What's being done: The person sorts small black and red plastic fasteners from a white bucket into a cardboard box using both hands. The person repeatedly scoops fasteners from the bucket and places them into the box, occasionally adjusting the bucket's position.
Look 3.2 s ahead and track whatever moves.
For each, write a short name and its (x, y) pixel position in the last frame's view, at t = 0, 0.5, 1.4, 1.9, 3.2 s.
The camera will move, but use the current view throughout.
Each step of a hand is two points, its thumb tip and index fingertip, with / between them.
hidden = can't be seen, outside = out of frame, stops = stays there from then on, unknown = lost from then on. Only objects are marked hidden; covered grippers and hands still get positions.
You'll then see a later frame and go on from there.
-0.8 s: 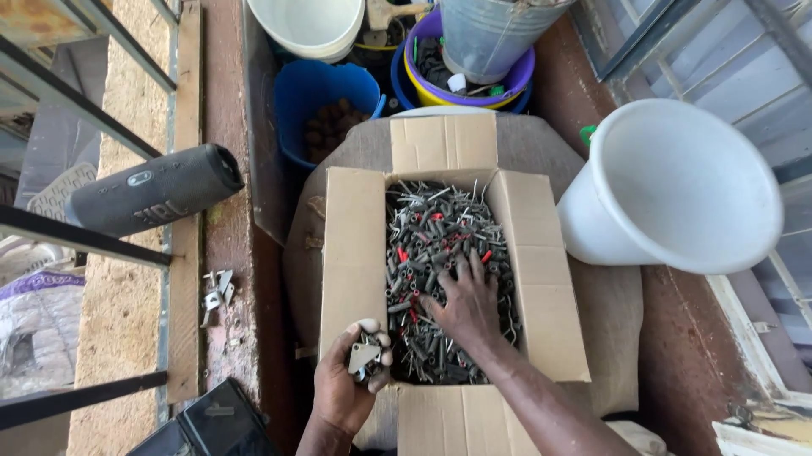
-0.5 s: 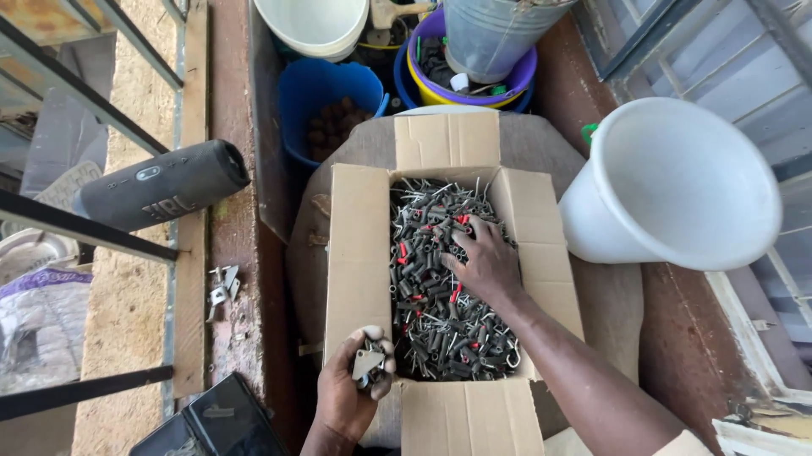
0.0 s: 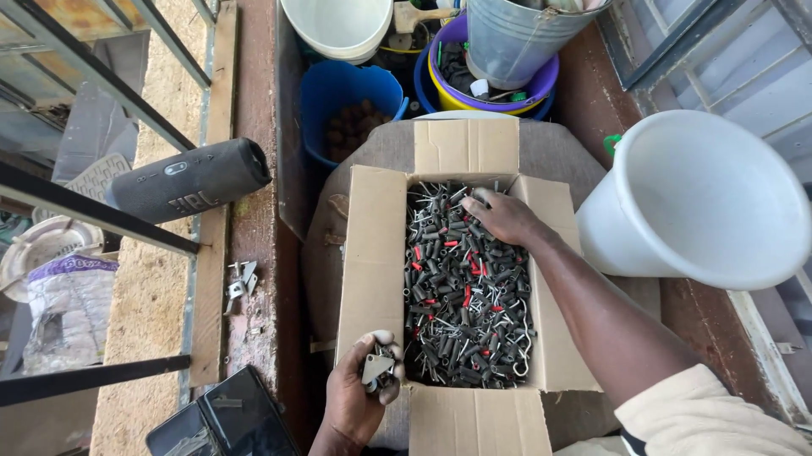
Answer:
bunch of flat metal brackets: (377, 369) (387, 362) (388, 357) (390, 347) (386, 355)
left hand: (373, 338)/(391, 342) (381, 329)/(401, 332) (381, 326)/(397, 326) (382, 321)/(400, 322) (382, 323)/(403, 328)
right hand: (464, 203)/(477, 192) (463, 252)/(480, 235) (468, 236)/(479, 214) (478, 257)/(474, 241) (580, 313)/(575, 303)

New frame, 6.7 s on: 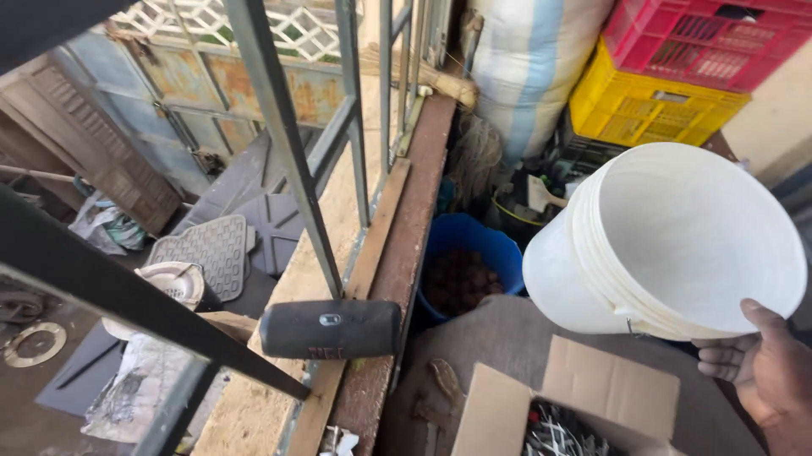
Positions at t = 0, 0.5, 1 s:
white bucket with wire handle: (666, 247) outside (764, 377)
right hand: (749, 304)/(707, 328) outside/(806, 397) (792, 412)/(753, 418)

